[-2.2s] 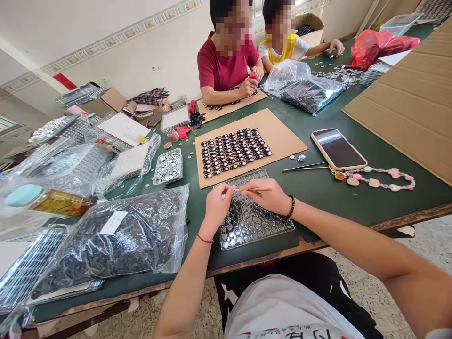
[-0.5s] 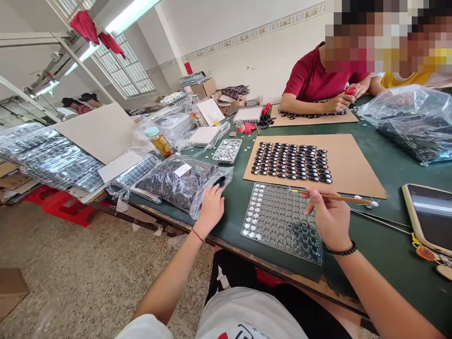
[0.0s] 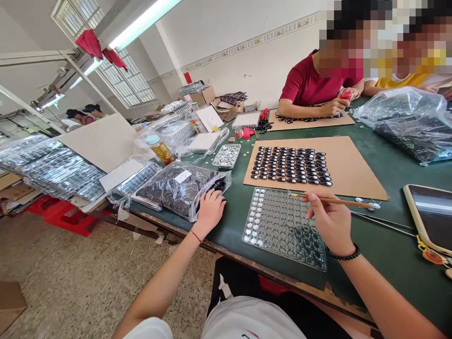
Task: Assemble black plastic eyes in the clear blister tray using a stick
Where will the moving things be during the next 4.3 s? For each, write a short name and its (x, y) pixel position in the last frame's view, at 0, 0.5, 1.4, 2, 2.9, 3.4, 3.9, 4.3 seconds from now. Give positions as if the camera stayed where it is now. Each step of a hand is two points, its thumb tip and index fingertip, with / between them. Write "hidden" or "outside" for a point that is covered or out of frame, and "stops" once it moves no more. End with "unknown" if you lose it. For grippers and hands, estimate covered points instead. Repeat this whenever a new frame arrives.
left hand: (223, 200)/(224, 200) (223, 187)/(222, 179) (227, 177)/(226, 182) (221, 170)/(221, 175) (221, 171)/(217, 170) stops

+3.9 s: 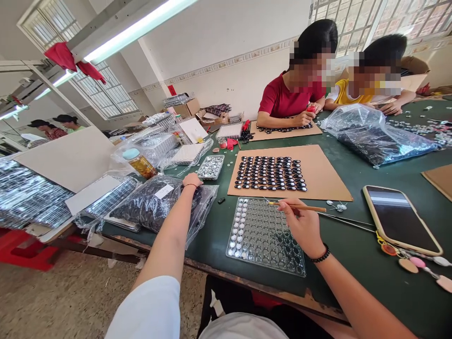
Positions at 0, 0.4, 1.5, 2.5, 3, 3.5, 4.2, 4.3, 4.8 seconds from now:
wooden picker stick: (299, 207) (297, 207) (297, 205) (296, 206) (296, 206) (300, 200) (309, 192) (303, 186) (297, 199)
handful of black plastic pieces: hidden hidden hidden (207, 182) (214, 195) (226, 196) (274, 236) stops
black oval plastic piece: (221, 201) (221, 201) (221, 201) (221, 201) (221, 201) (232, 193) hidden hidden hidden
left hand: (203, 183)/(196, 180) (203, 184)/(199, 182) (201, 182)/(196, 182) (207, 178)/(214, 186) (221, 194)/(222, 193) (236, 196)/(234, 196) (268, 202)/(264, 203) (264, 198)/(261, 202) (265, 203)/(268, 199)
right hand: (283, 204)/(280, 205) (282, 205)/(279, 206) (282, 203)/(279, 204) (281, 203)/(278, 205) (281, 202)/(279, 204) (286, 198)/(284, 200) (297, 187)/(293, 190) (292, 184)/(287, 188) (285, 197)/(280, 200)

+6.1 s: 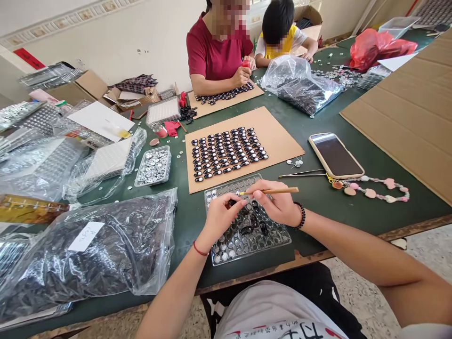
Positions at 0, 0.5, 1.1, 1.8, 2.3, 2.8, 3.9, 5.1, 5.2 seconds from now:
wooden picker stick: (270, 191) (262, 198) (260, 199) (241, 185) (253, 127) (247, 116) (236, 187) (243, 185) (247, 181)
black plastic eye: (232, 202) (235, 198) (235, 198) (234, 195) (253, 135) (249, 124) hidden hidden hidden
left hand: (246, 201)/(241, 205) (245, 201)/(244, 193) (244, 201)/(244, 192) (238, 194)/(236, 190) (244, 202)/(243, 195) (248, 212)/(254, 212) (220, 188)/(224, 185) (229, 191)/(229, 197) (224, 188)/(225, 197)
right hand: (256, 193)/(248, 197) (250, 199)/(246, 203) (249, 201)/(247, 205) (239, 196)/(236, 193) (253, 141)/(248, 140) (250, 125)/(249, 125) (226, 192)/(229, 193) (234, 189)/(236, 189) (236, 185)/(238, 189)

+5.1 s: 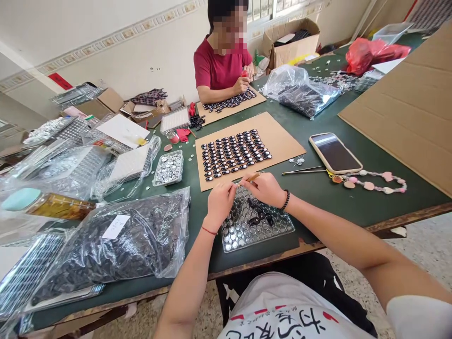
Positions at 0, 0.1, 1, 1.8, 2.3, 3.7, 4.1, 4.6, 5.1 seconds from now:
wooden picker stick: (249, 179) (253, 175) (269, 156) (265, 162) (256, 179) (250, 160) (251, 157) (275, 144) (308, 128)
black plastic eye: hidden hidden hidden (239, 187) (234, 188) (234, 184) (246, 167) (276, 152) (277, 157)
left hand: (237, 185)/(237, 191) (233, 182)/(233, 192) (194, 170)/(199, 166) (245, 190)/(245, 185) (243, 191)/(240, 184) (236, 183)/(236, 180) (240, 184)/(236, 176) (259, 195)/(258, 191) (262, 199)/(261, 198)
right hand: (242, 181)/(243, 183) (244, 178)/(245, 183) (264, 152)/(258, 159) (258, 160)/(254, 168) (249, 180)/(247, 185) (247, 167)/(246, 178) (251, 165)/(249, 165) (277, 150)/(278, 151) (299, 122)/(288, 139)

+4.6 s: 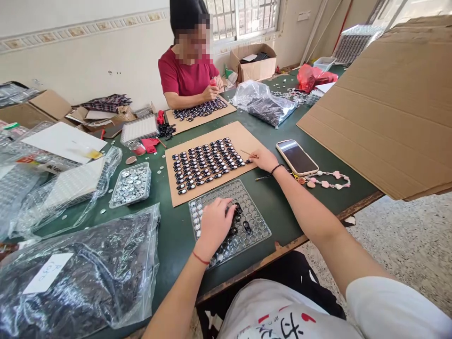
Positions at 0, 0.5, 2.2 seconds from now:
wooden picker stick: (248, 153) (273, 140) (230, 191)
left hand: (235, 207)/(234, 202) (238, 210)/(237, 209) (225, 209)/(227, 201)
right hand: (250, 159)/(251, 161) (265, 134)/(258, 149) (224, 205)/(225, 201)

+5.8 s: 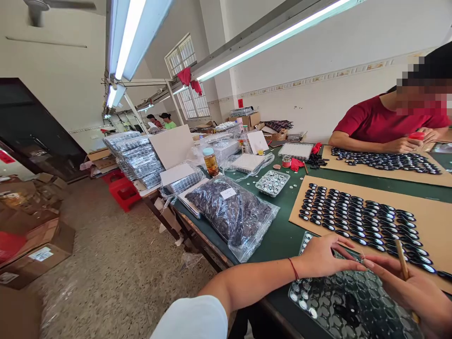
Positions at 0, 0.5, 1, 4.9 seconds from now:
wooden picker stick: hidden hidden (426, 261) (396, 276)
black plastic eye: (351, 253) (331, 247) hidden (332, 242)
left hand: (370, 272)/(356, 249) (347, 254)/(345, 240) (327, 222)/(332, 222) (352, 246)/(355, 245)

